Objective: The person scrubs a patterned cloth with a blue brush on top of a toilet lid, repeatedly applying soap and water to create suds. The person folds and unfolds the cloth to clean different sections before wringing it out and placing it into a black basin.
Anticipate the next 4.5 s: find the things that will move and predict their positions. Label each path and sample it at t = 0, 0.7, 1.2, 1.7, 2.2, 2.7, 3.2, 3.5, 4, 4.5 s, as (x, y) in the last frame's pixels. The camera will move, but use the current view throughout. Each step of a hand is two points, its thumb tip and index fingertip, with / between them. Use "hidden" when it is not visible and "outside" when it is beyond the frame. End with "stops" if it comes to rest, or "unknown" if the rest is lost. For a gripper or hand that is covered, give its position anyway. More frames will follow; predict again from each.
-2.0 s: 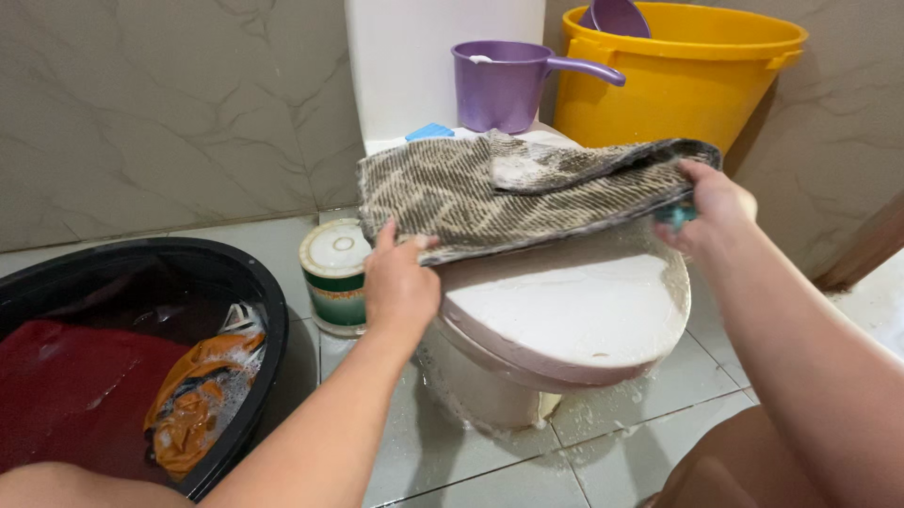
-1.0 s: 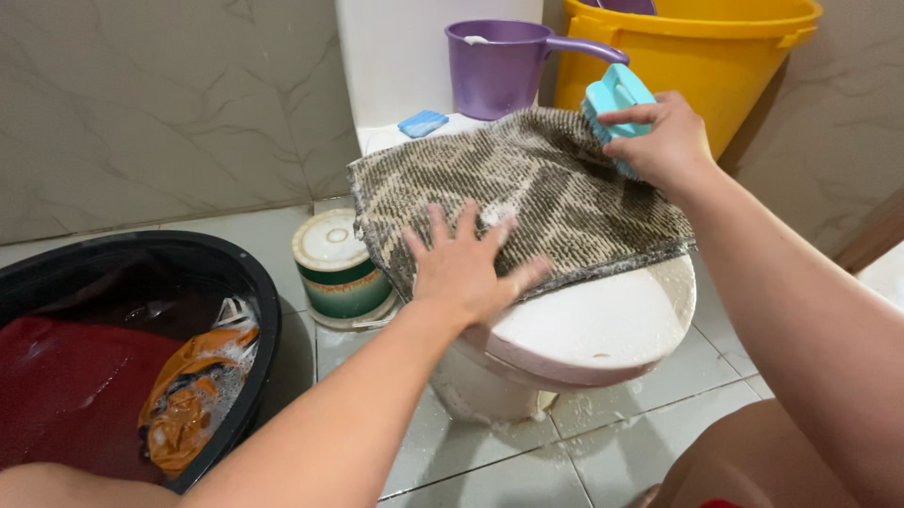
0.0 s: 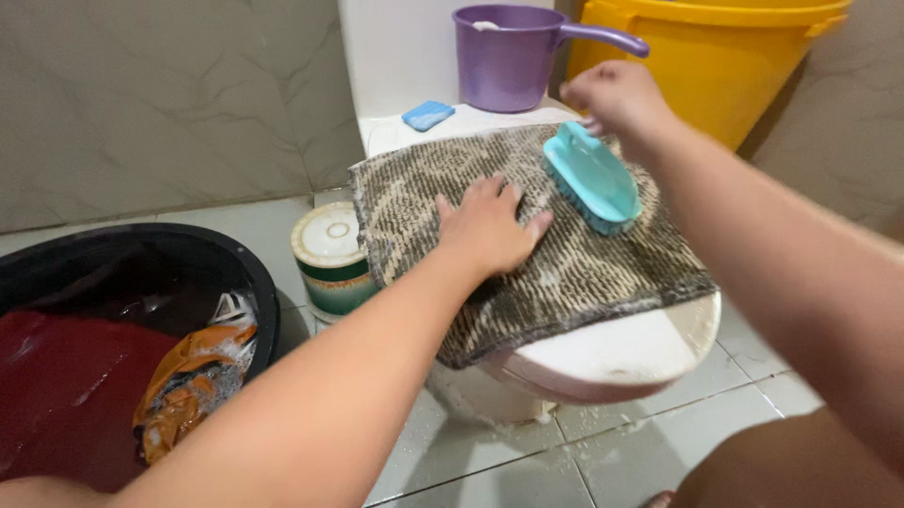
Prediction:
brown patterned cloth: (534, 251) (500, 205) (512, 229) (518, 218) stops
purple water dipper: (507, 58) (512, 55) (504, 65) (501, 75) (492, 78) (494, 59) (497, 81) (508, 81) (497, 83) (512, 98)
blue soap bar: (428, 116) (428, 116) (428, 116) (443, 106) (484, 111) (496, 145) (474, 148) (507, 144) (428, 125) (427, 135)
left hand: (546, 219)/(514, 188) (528, 191)/(505, 153) (530, 160)/(510, 138) (467, 113)/(440, 87) (465, 134)/(469, 128) (517, 161)/(488, 131) (568, 210)/(519, 146) (514, 159)/(485, 124) (482, 137)/(443, 114) (507, 158)/(471, 131)
right hand: (571, 94)/(573, 96) (537, 61)/(527, 70) (519, 66)/(515, 103) (552, 41)/(552, 75) (537, 40)/(533, 70) (532, 79)/(518, 78) (532, 56)/(525, 82) (561, 45)/(562, 101) (553, 46)/(555, 71) (590, 52)/(583, 86)

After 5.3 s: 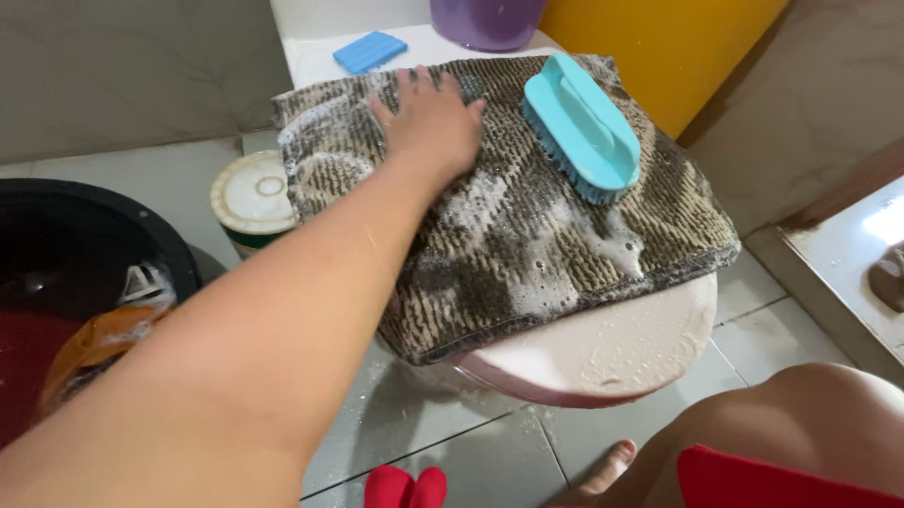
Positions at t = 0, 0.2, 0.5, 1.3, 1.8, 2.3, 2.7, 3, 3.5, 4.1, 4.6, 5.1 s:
brown patterned cloth: (501, 205) (525, 215) (525, 214) (536, 242) (549, 256) (552, 278) (583, 271) (546, 280) (552, 274) (547, 269) (534, 245) (520, 230)
turquoise scrub brush: (581, 127) (581, 127) (587, 124) (582, 117) (665, 131) (685, 152) (495, 203) (694, 161) (671, 130) (634, 116) (605, 77) (561, 56)
left hand: (481, 99)/(443, 66) (557, 177)/(504, 124) (512, 151)/(475, 99) (474, 219)/(419, 163) (459, 220)/(421, 162) (456, 220)/(438, 163) (456, 219)/(437, 162) (452, 216)/(433, 160) (457, 220)/(436, 164) (460, 221)/(438, 164) (463, 222)/(436, 165) (468, 220)/(434, 162)
right hand: (586, 123)/(602, 54) (584, 146)/(599, 65) (578, 166)/(611, 72) (556, 175)/(594, 87) (643, 182)/(676, 96) (651, 185)/(701, 105) (502, 254)/(524, 168) (659, 208)/(716, 128) (637, 173)/(688, 96) (608, 156)/(643, 73) (582, 108)/(617, 42) (550, 91)/(573, 21)

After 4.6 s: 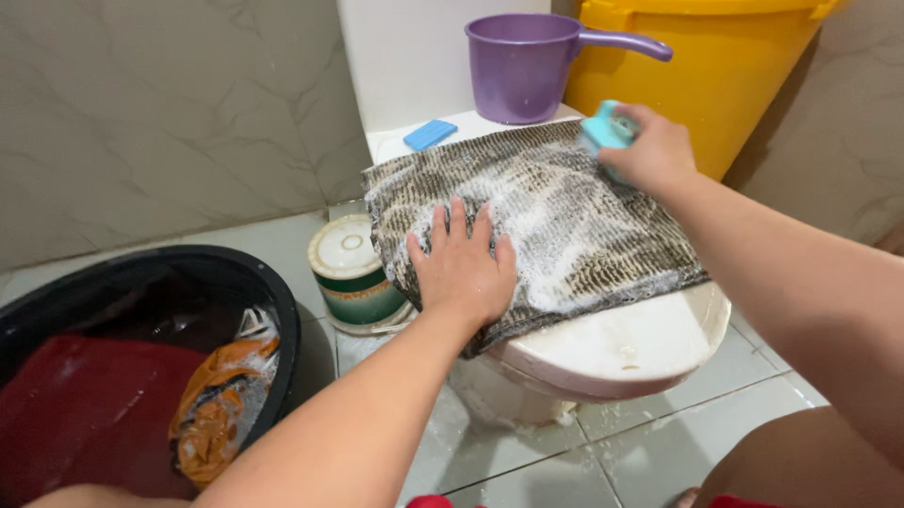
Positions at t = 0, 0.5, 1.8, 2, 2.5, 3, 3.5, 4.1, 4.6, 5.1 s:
brown patterned cloth: (534, 226) (531, 227) (531, 225) (545, 229) (540, 231) (541, 222) (553, 222) (543, 229) stops
turquoise scrub brush: (609, 133) (574, 121) (596, 125) (466, 144) (579, 141) (651, 178) (653, 170) (600, 168) (605, 140) (555, 127)
left hand: (504, 244)/(482, 206) (507, 242)/(480, 204) (505, 243)/(477, 206) (507, 245)/(479, 213) (508, 245)/(470, 207) (520, 244)/(485, 203) (528, 243)/(494, 202) (466, 245)/(420, 226) (472, 257)/(435, 224) (472, 252)/(446, 225)
right hand: (594, 156)/(616, 107) (568, 146)/(581, 96) (573, 131)/(600, 95) (464, 170)/(466, 125) (568, 174)/(589, 124) (639, 216)/(660, 156) (641, 209)/(658, 150) (588, 205)/(606, 149) (590, 173)/(607, 120) (551, 157)/(558, 104)

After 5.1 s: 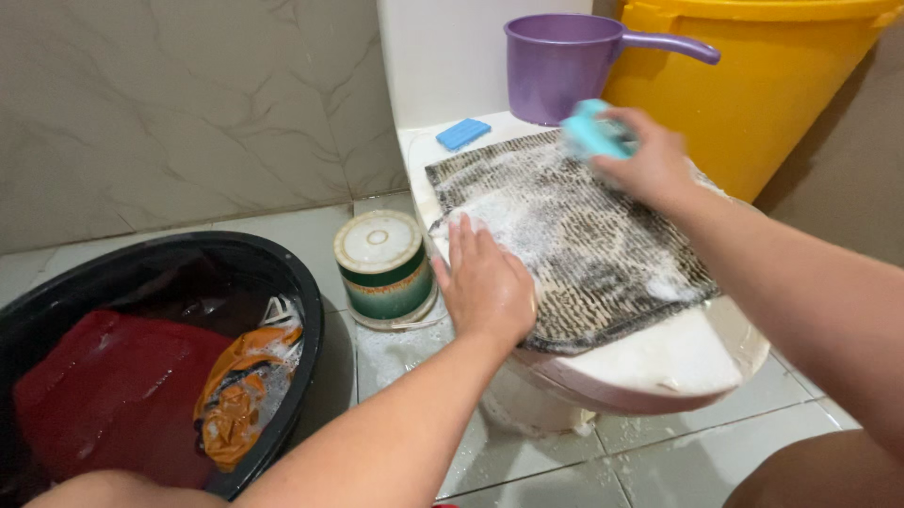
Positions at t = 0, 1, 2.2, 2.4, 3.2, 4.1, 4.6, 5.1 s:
brown patterned cloth: (576, 237) (579, 238) (576, 238) (580, 235) (595, 226) (574, 240) (595, 236) (595, 235)
turquoise scrub brush: (596, 134) (502, 140) (485, 151) (601, 128) (567, 260) (614, 225) (532, 281) (508, 285)
right hand: (590, 164)/(601, 111) (503, 167)/(510, 122) (491, 180)/(492, 131) (592, 156)/(607, 109) (568, 305)/(584, 242) (605, 269)/(629, 206) (539, 331)/(546, 268) (507, 330)/(510, 267)

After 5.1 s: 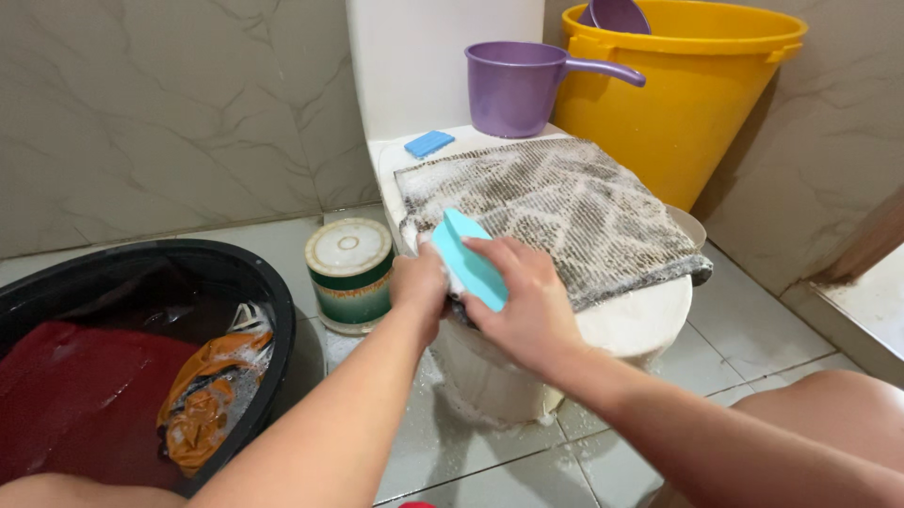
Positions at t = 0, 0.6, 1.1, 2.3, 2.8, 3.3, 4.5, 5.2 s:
brown patterned cloth: (544, 223) (545, 221) (540, 224) (512, 234) stops
turquoise scrub brush: (469, 260) (511, 212) (498, 214) (582, 181) (585, 211) (567, 228) (567, 153) (571, 143)
left hand: (430, 237)/(434, 263) (417, 248)/(390, 239) (494, 234)/(449, 197) (507, 240)/(477, 208) (509, 240)/(477, 207) (508, 245)/(474, 210) (512, 243)/(478, 207) (514, 244)/(461, 208)
right hand: (470, 299)/(469, 243) (509, 243)/(519, 194) (503, 251)/(506, 196) (571, 210)/(594, 160) (579, 248)/(595, 195) (562, 270)/(575, 216) (555, 178)/(572, 138) (558, 169)/(578, 130)

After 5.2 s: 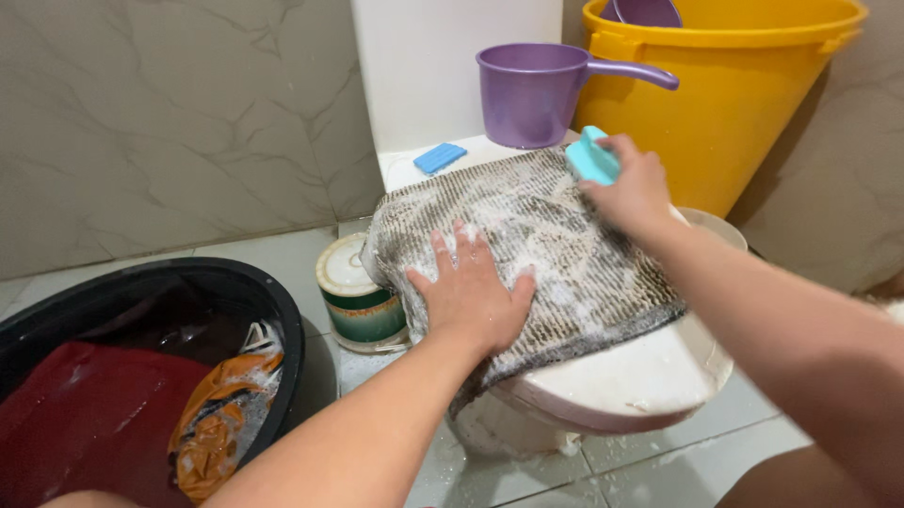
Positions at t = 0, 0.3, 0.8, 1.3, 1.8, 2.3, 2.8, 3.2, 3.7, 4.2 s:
turquoise scrub brush: (593, 158) (516, 174) (480, 189) (501, 166) (504, 156) (601, 146) (632, 195) (560, 268) (552, 275) (534, 264)
left hand: (530, 276)/(472, 235) (531, 277)/(467, 237) (532, 278)/(469, 233) (533, 276)/(467, 234) (535, 275)/(466, 231) (530, 275)/(464, 231) (517, 273)/(459, 235) (513, 273)/(462, 234) (510, 272)/(465, 235) (496, 277)/(464, 234)
right hand: (579, 187)/(601, 144) (518, 207)/(525, 161) (493, 222)/(495, 172) (496, 198)/(504, 149) (497, 185)/(510, 139) (580, 168)/(605, 130) (611, 228)/(640, 178) (562, 325)/(573, 259) (554, 326)/(565, 269) (532, 313)/(543, 250)

